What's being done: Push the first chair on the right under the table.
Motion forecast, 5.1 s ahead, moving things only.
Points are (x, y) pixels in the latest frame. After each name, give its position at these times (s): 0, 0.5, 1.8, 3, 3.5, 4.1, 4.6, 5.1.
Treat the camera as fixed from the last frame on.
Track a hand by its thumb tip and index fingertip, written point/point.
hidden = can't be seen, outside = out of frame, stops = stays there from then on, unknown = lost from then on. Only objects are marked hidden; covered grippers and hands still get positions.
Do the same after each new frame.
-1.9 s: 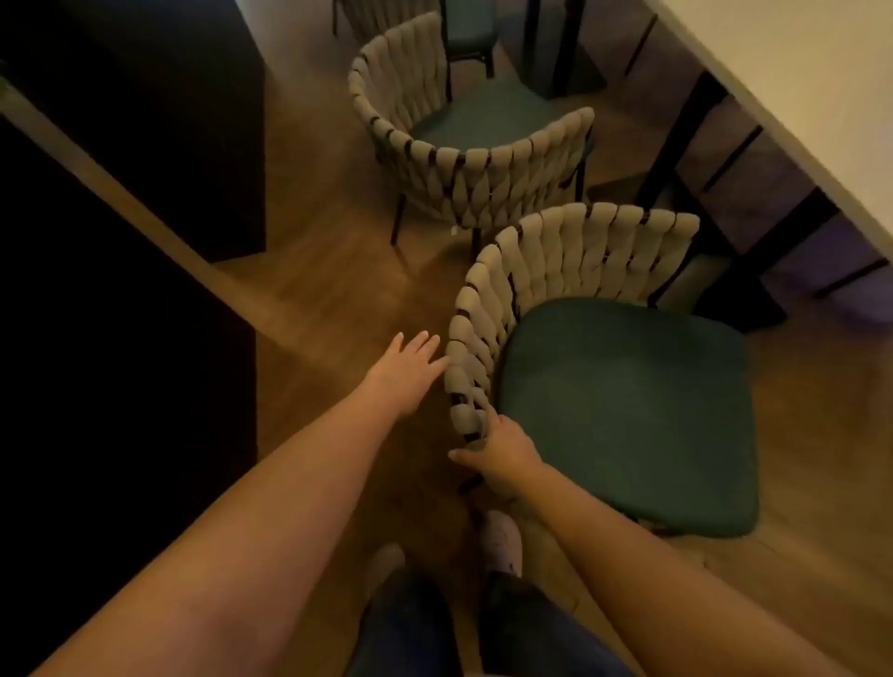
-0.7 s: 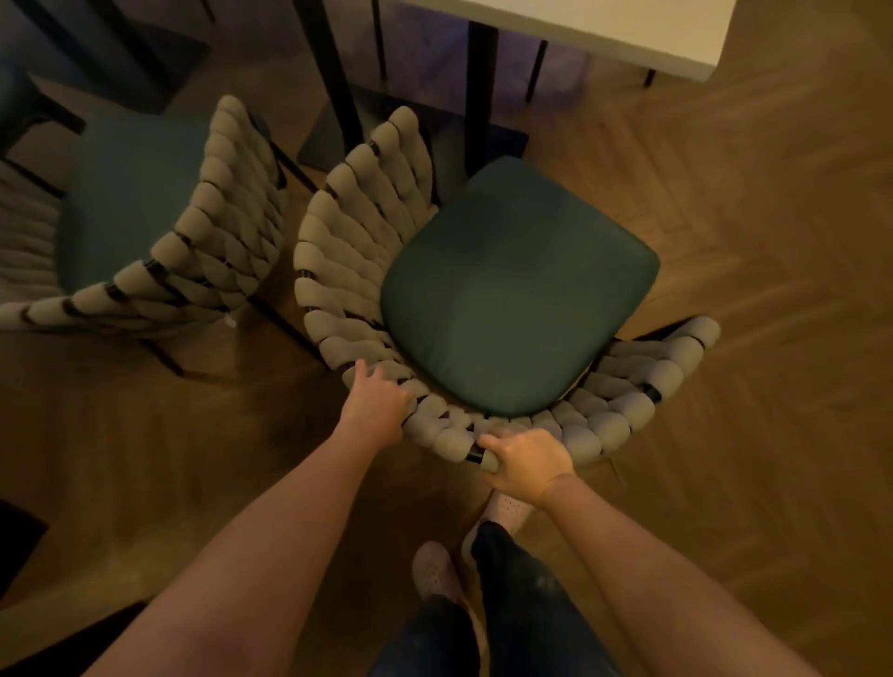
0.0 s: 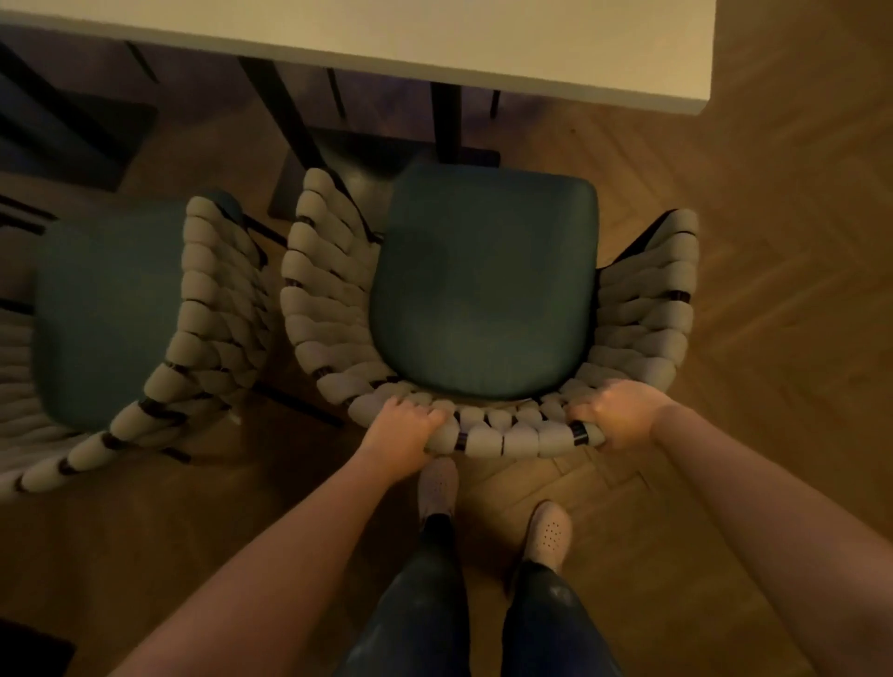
woven chair with green seat: (481, 304) (474, 303) (435, 221) (421, 215) (406, 202) stops
woven chair with green seat: (126, 332) (126, 332) (126, 332) (126, 332) (126, 332) (138, 338) (128, 304) (126, 268)
left hand: (438, 444)/(446, 412) (387, 421)/(411, 400) (348, 306)/(377, 285) (315, 275)/(346, 254) (175, 363)/(166, 305) outside/(8, 455) outside outside
right hand: (590, 438)/(576, 426) (583, 417)/(561, 409) (526, 297)/(508, 295) (490, 283)/(475, 275) (231, 349)/(215, 276) (111, 449)/(94, 427) (87, 403)/(87, 396) (75, 354)/(75, 346)

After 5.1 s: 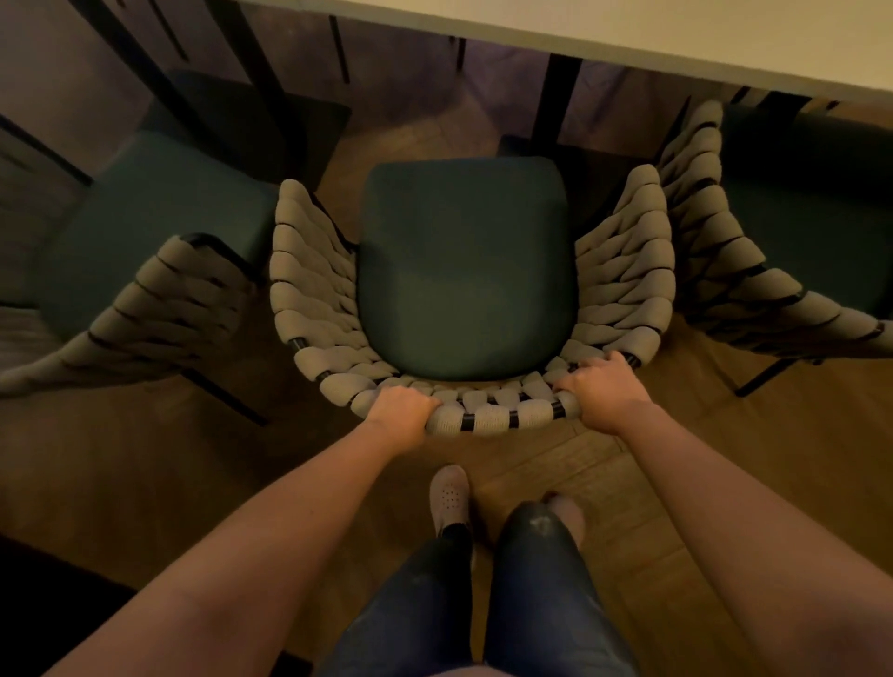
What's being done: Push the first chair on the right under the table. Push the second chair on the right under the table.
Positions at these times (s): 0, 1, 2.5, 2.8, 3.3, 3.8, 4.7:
woven chair with green seat: (467, 290) (468, 291) (495, 224) (487, 196) (494, 189) (494, 172) (420, 159)
left hand: (424, 421)/(438, 403) (345, 356)/(310, 369) (358, 244)/(332, 249) (350, 185)/(328, 189) (361, 168)/(336, 177) (352, 172)/(328, 172) outside
right hand: (573, 403)/(555, 391) (622, 348)/(652, 351) (627, 269)/(651, 275) (602, 231)/(628, 240) (609, 228)/(640, 233) (568, 220)/(629, 233) (45, 336)/(103, 287)

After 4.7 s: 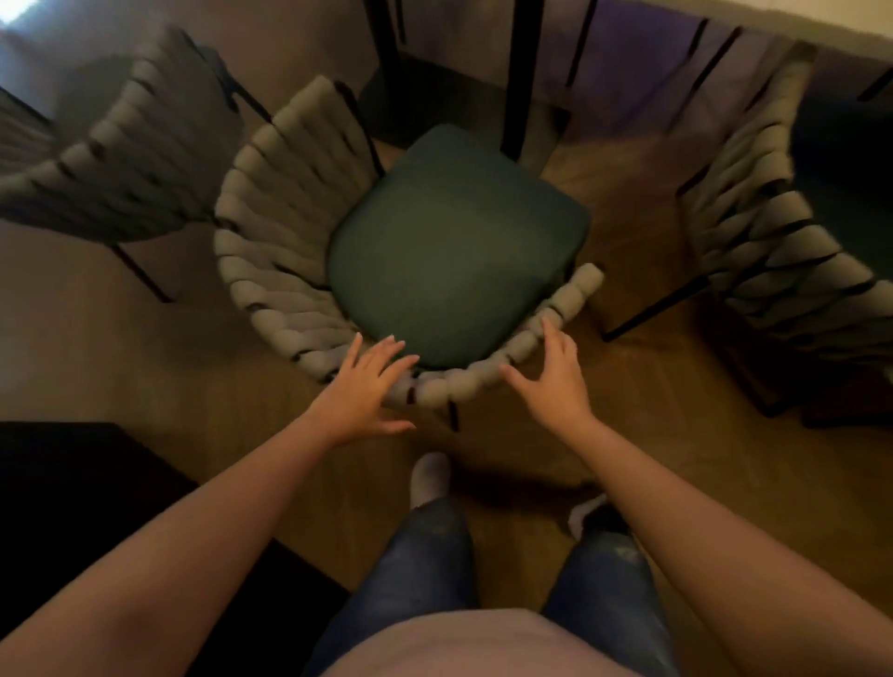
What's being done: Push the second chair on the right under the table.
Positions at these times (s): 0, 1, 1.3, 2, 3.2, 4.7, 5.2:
woven chair with green seat: (419, 258) (429, 268) (444, 260) (513, 218) (540, 174) (548, 148) (551, 138)
left hand: (406, 434)/(403, 369) (255, 292)/(290, 291) (275, 290)/(304, 291) (389, 250)/(414, 249) (431, 177)/(458, 181) (456, 150)/(482, 147) (444, 149)/(473, 122)
right hand: (501, 364)/(545, 317) (373, 396)/(366, 367) (392, 382)/(387, 357) (547, 309)/(536, 288) (583, 241)/(568, 219) (605, 191)/(595, 173) (543, 194)/(555, 151)

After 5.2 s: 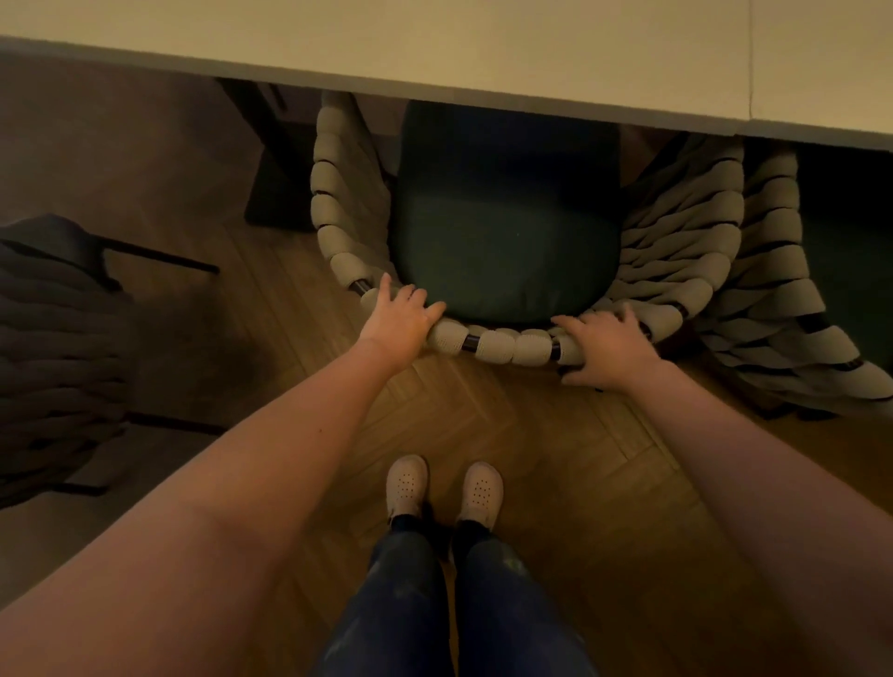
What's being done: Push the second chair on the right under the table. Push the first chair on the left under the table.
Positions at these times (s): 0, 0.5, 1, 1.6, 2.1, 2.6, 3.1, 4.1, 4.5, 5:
woven chair with green seat: (509, 235) (517, 216) stops
woven chair with olive-grey seat: (49, 356) (49, 356) (49, 356) (72, 355) (110, 358) (153, 332) (206, 294) (204, 297) (204, 299) (228, 286)
left hand: (420, 340)/(444, 296) (219, 457)/(195, 392) outside outside outside outside outside outside outside outside
right hand: (558, 375)/(552, 313) (280, 425)/(250, 360) outside outside outside outside outside (67, 397)/(125, 388) (60, 389)/(103, 382) (111, 331)/(165, 324)

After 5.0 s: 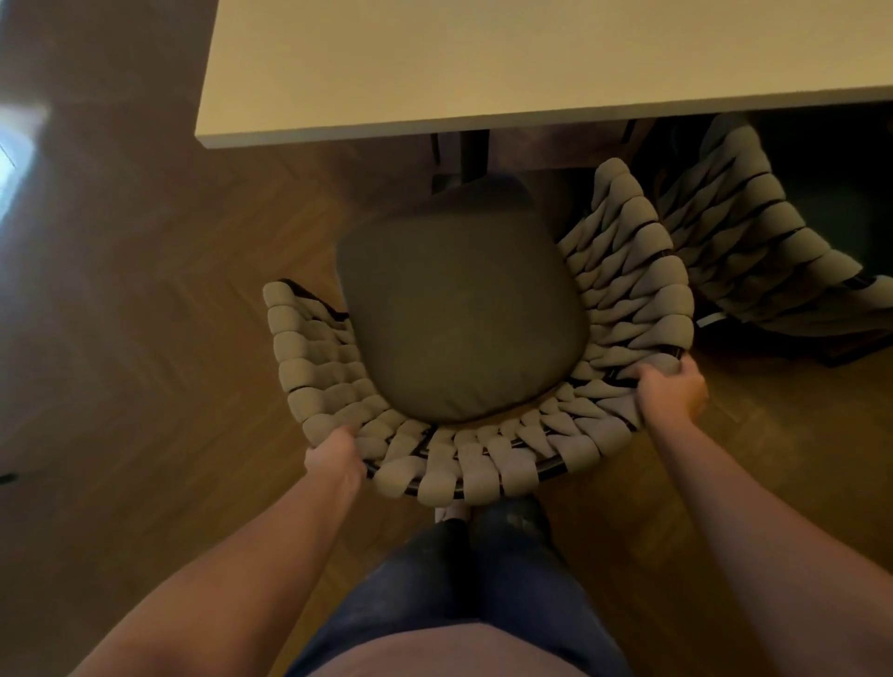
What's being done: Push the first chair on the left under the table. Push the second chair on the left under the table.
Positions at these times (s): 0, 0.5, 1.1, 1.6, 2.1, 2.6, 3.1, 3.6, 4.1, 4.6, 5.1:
woven chair with olive-grey seat: (472, 332) (506, 287) (515, 267) (521, 268) (574, 260) (574, 260) (574, 260) hidden hidden hidden hidden
left hand: (349, 428)/(328, 438) (386, 327)/(364, 332) (398, 265)/(377, 271) (417, 265)/(365, 269) (331, 278)/(296, 241) (131, 240)/(102, 183) (82, 100)/(69, 52) (69, 9)/outside outside outside outside
right hand: (641, 367)/(680, 352) (675, 335)/(710, 328) (668, 286)/(698, 289) (632, 279)/(703, 246) (394, 254)/(416, 194) (173, 215)/(170, 157) (139, 93)/(142, 51) outside outside outside outside

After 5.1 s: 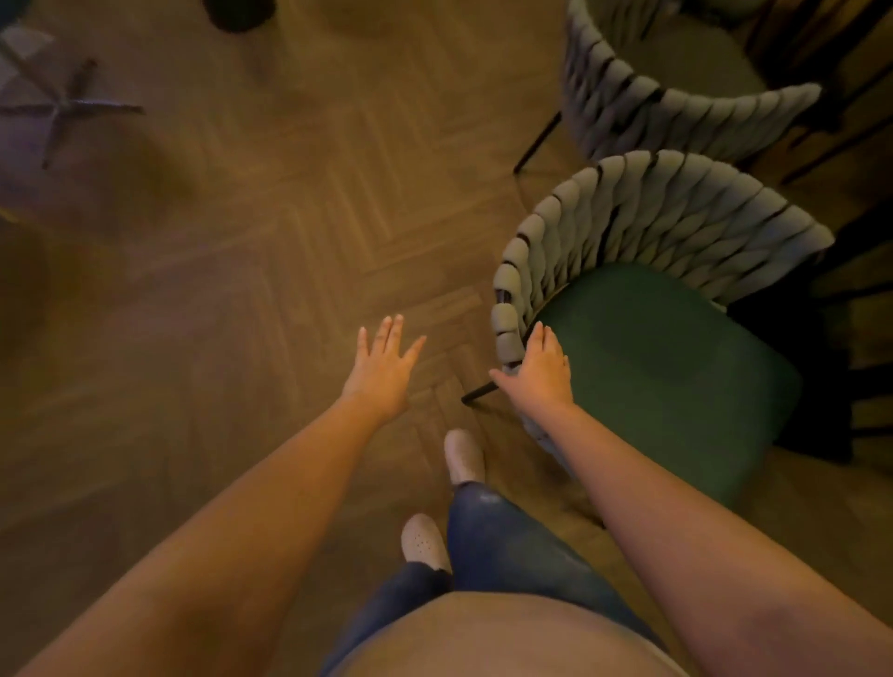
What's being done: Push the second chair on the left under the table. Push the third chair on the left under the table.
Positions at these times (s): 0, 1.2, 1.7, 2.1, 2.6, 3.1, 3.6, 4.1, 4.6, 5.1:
woven chair with green seat: (653, 335) (629, 334) (634, 349) (665, 337) (703, 316) (710, 320) (749, 292) (781, 286) (788, 291) (791, 289)
left hand: (400, 392)/(418, 327) (540, 224)/(553, 238) (525, 264)/(534, 269) (550, 289)/(565, 294) (600, 235)/(614, 247) (625, 211)/(629, 230) (691, 162)/(690, 182) (726, 155)/(728, 174) (738, 157)/(746, 180) (708, 153)/(769, 148)
right hand: (490, 365)/(546, 319) (502, 273)/(515, 283) (499, 320)/(519, 324) (552, 353)/(567, 351) (639, 372)/(644, 367) (661, 374)/(659, 369) (687, 317)/(688, 313) (723, 302)/(726, 297) (740, 303)/(741, 299) (714, 282)/(747, 280)

